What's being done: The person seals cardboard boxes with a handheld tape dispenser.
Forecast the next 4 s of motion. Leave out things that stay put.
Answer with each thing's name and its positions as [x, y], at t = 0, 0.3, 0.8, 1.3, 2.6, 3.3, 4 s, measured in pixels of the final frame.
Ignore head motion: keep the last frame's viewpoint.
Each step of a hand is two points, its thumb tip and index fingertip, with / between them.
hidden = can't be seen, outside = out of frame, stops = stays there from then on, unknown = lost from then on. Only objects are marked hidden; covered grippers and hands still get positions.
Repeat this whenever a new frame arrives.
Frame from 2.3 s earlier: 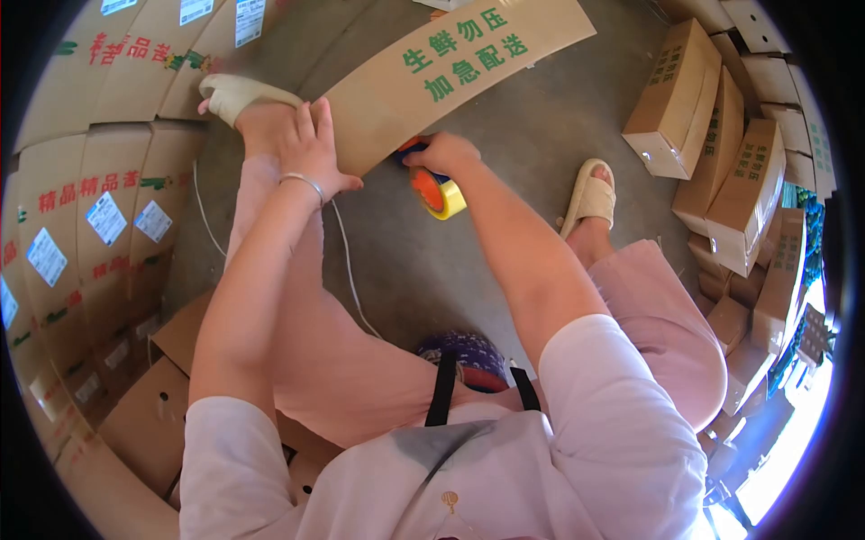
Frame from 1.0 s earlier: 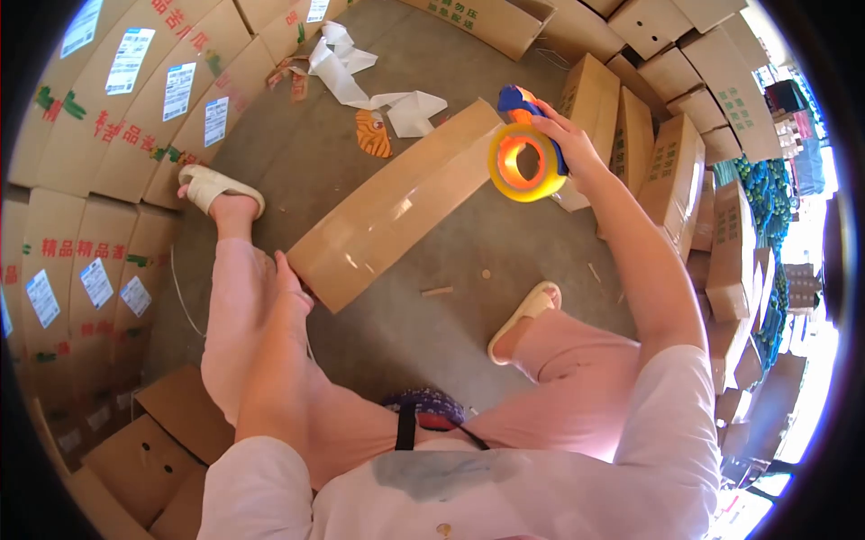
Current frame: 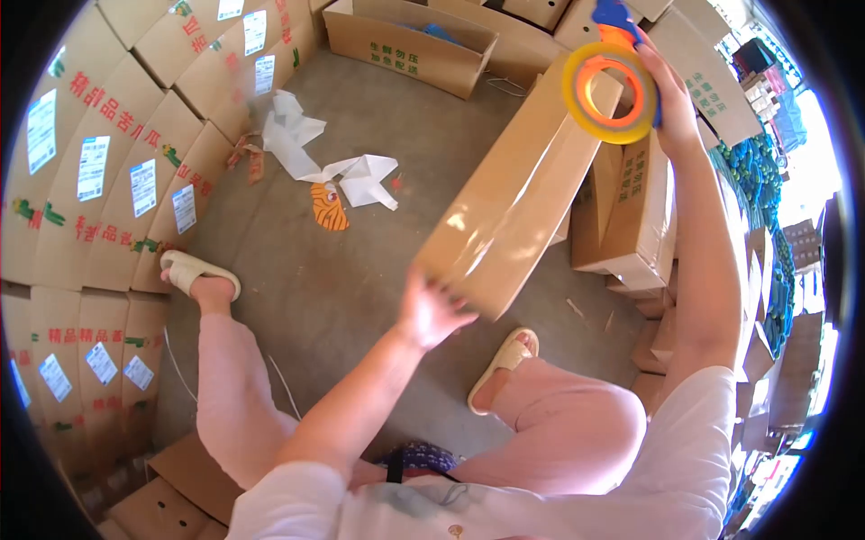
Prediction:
blue and orange tape dispenser with yellow tape roll: [614, 78] [648, 310] hidden hidden [596, 380] [556, 458] [524, 520]
long cardboard box with green lettering: [520, 189] [579, 176] stops
long cardboard box with green lettering: [409, 49] [409, 49] [409, 49] [409, 49] [409, 49] [419, 124] [500, 369]
left hand: [418, 260]/[454, 269] [480, 319]/[482, 306] [388, 273]/[416, 227] [506, 152]/[526, 152] [450, 59]/[461, 60] [410, 159]/[410, 155] [504, 454]/[505, 450]
right hand: [645, 47]/[626, 37] [681, 305]/[677, 255] [564, 393]/[569, 367] [539, 423]/[545, 405] [601, 378]/[619, 365] [545, 460]/[575, 457] [521, 524]/[546, 532]

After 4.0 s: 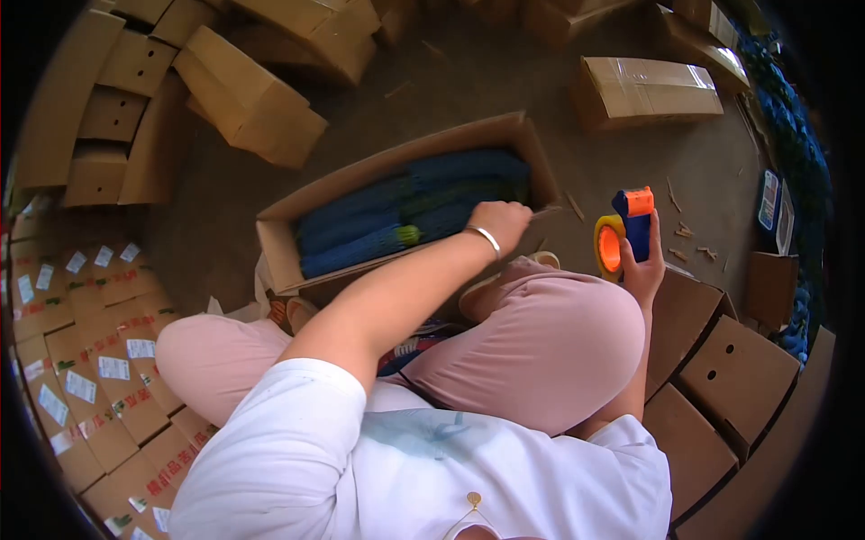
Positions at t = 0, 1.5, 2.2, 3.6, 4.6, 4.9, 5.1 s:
blue and orange tape dispenser with yellow tape roll: [624, 234] [559, 146] [550, 153] [515, 165] [635, 277] [630, 285] [669, 259]
long cardboard box with green lettering: [406, 205] [479, 212] [498, 179] [479, 171] [520, 192] [517, 191] [510, 181]
left hand: [515, 226]/[515, 222] [398, 206]/[346, 173] [423, 156]/[377, 115] [409, 133]/[384, 122] [404, 194]/[416, 120] [400, 192]/[409, 120] [395, 192]/[405, 126]
right hand: [627, 240]/[658, 213] [550, 147]/[543, 110] [554, 184]/[548, 134] [515, 177]/[518, 132] [665, 280]/[650, 265] [659, 296]/[642, 276] [698, 260]/[680, 242]

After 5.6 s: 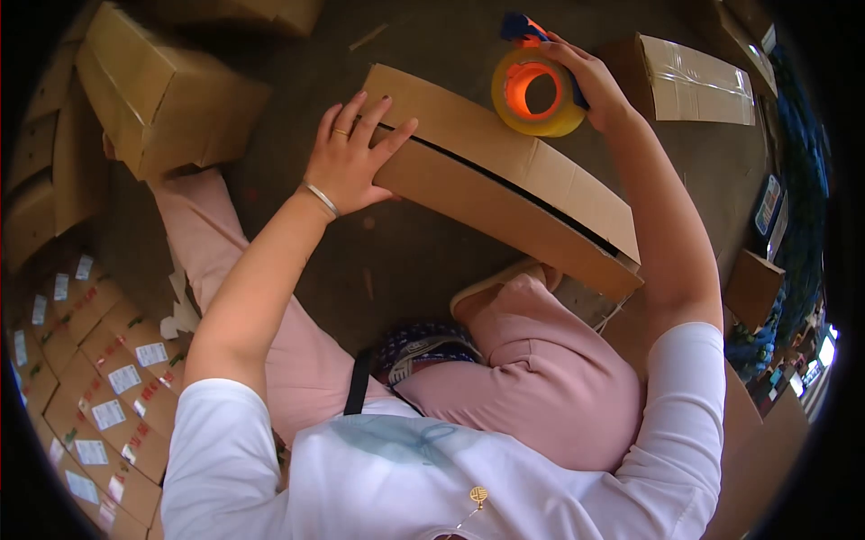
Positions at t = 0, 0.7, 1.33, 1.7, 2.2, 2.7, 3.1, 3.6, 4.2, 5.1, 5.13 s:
blue and orange tape dispenser with yellow tape roll: [539, 81] [454, 112] [422, 158] [430, 165] [424, 161] [422, 162] [423, 162] [419, 163] [411, 152] [503, 192] [527, 202]
long cardboard box with green lettering: [503, 175] [469, 192] [384, 203] [384, 203] [384, 203] [384, 203] [384, 203] [384, 203] [384, 203] [450, 191] [456, 192]
left hand: [390, 192]/[411, 120] [394, 190]/[406, 120] [368, 140]/[384, 133] [369, 125]/[399, 133] [356, 139]/[351, 128] [326, 192]/[320, 181] [338, 158]/[335, 162] [351, 136]/[366, 139] [325, 96]/[328, 107] [390, 84]/[378, 95] [389, 84]/[379, 96]
right hand: [544, 45]/[543, 38] [470, 137]/[468, 55] [447, 200]/[421, 129] [455, 204]/[429, 136] [446, 200]/[422, 127] [447, 200]/[423, 128] [450, 200]/[425, 129] [444, 202]/[420, 131] [434, 188]/[411, 121] [512, 234]/[509, 166] [534, 243]/[533, 179]

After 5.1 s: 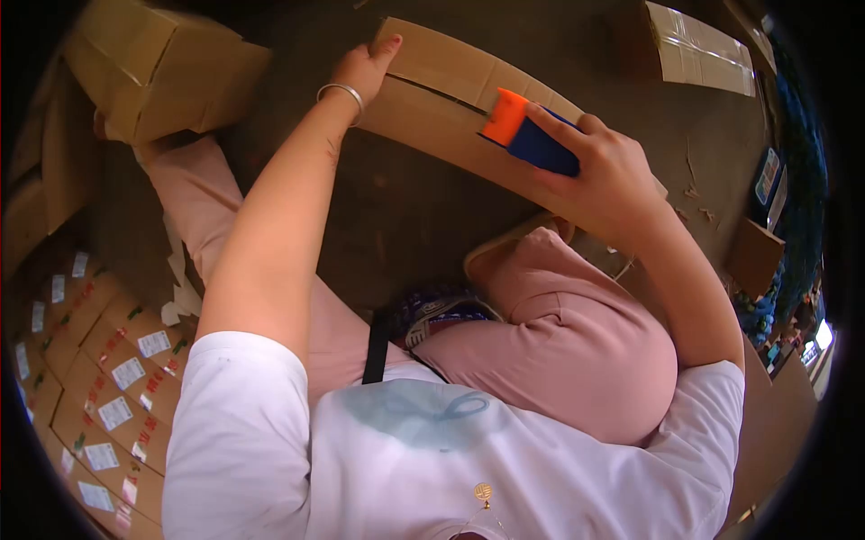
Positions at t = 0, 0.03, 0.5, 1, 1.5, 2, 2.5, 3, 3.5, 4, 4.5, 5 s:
blue and orange tape dispenser with yellow tape roll: [530, 135] [552, 147] [609, 190] [612, 189] [625, 206] [656, 232] [617, 196] [623, 200] [617, 195] [596, 177] [625, 175] [615, 175]
long cardboard box with green lettering: [493, 119] [497, 120] [558, 155] [622, 193] [591, 171] [582, 157] [511, 120] [545, 130] [531, 116] [525, 117] [511, 117] [387, 83]
left hand: [402, 36]/[387, 50] [401, 36]/[387, 51] [374, 60]/[336, 48] [525, 75]/[517, 45] [525, 103]/[513, 73] [519, 90]/[517, 66] [419, 38]/[420, 21] [540, 103]/[535, 79] [530, 98]/[532, 76] [529, 95]/[532, 74] [523, 88]/[526, 65] [256, 54]/[225, 63]
right hand: [540, 176]/[535, 110] [560, 187]/[557, 124] [609, 221]/[616, 172] [613, 216]/[617, 168] [623, 243]/[632, 192] [656, 258]/[663, 219] [613, 223]/[625, 183] [618, 229]/[630, 190] [614, 224]/[625, 184] [596, 199]/[589, 158] [623, 200]/[623, 167] [609, 185]/[628, 165]

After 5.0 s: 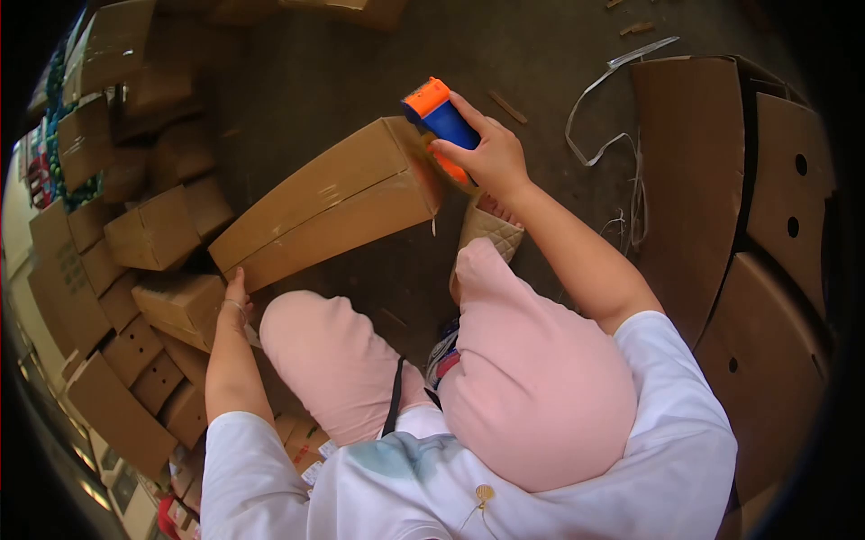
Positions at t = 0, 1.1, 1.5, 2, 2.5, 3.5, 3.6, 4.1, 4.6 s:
blue and orange tape dispenser with yellow tape roll: [442, 128] [539, 201] [503, 243] [439, 173] [539, 174] [482, 156] [438, 131] [330, 95] [408, 114]
long cardboard box with green lettering: [331, 200] [403, 205] [421, 204] [421, 204] [481, 201] [375, 166] [361, 167] [316, 143] [320, 137]
left hand: [238, 268]/[236, 278] [395, 274]/[360, 239] [393, 218]/[426, 204] [390, 120]/[414, 148] [435, 109]/[435, 116] [395, 189]/[338, 128] [361, 180]/[312, 121] [333, 169]/[290, 109] [322, 151]/[262, 102]
right hand: [437, 149]/[454, 96] [539, 223]/[582, 158] [514, 280]/[501, 224] [473, 230]/[432, 144] [553, 218]/[542, 144] [479, 179]/[476, 114] [450, 166]/[442, 100] [341, 124]/[330, 69] [395, 123]/[397, 80]

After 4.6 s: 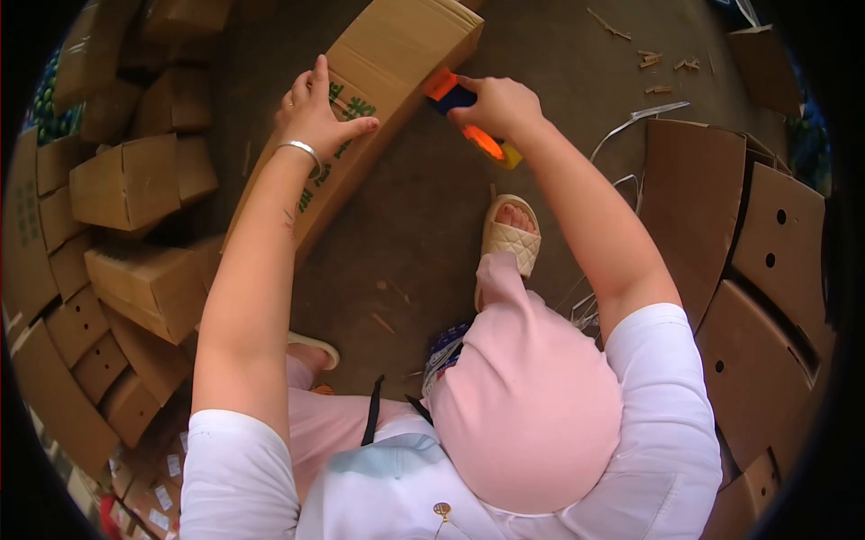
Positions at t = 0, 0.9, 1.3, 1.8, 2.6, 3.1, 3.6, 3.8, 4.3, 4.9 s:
blue and orange tape dispenser with yellow tape roll: [468, 115] [610, 234] [627, 308] [451, 420] outside [409, 360] [434, 326] [463, 355] [364, 484] [376, 396]
long cardboard box with green lettering: [354, 115] [432, 181] [451, 179] [456, 198] [422, 150] [423, 176] [424, 149] [421, 136] [390, 136] [416, 163]
left hand: [374, 126]/[321, 55] [354, 298]/[292, 253] [403, 291]/[335, 255] [422, 317]/[370, 286] [399, 290]/[334, 248] [436, 318]/[385, 287] [412, 289]/[366, 264] [407, 279]/[364, 252] [379, 281]/[311, 223] [440, 307]/[441, 281]
right hand: [456, 119]/[462, 80] [615, 240]/[639, 185] [609, 341]/[666, 167] [456, 437]/[418, 381] outside [428, 381]/[373, 320] [448, 346]/[398, 268] [494, 380]/[452, 299] [423, 483]/[319, 500] [422, 416]/[334, 376]

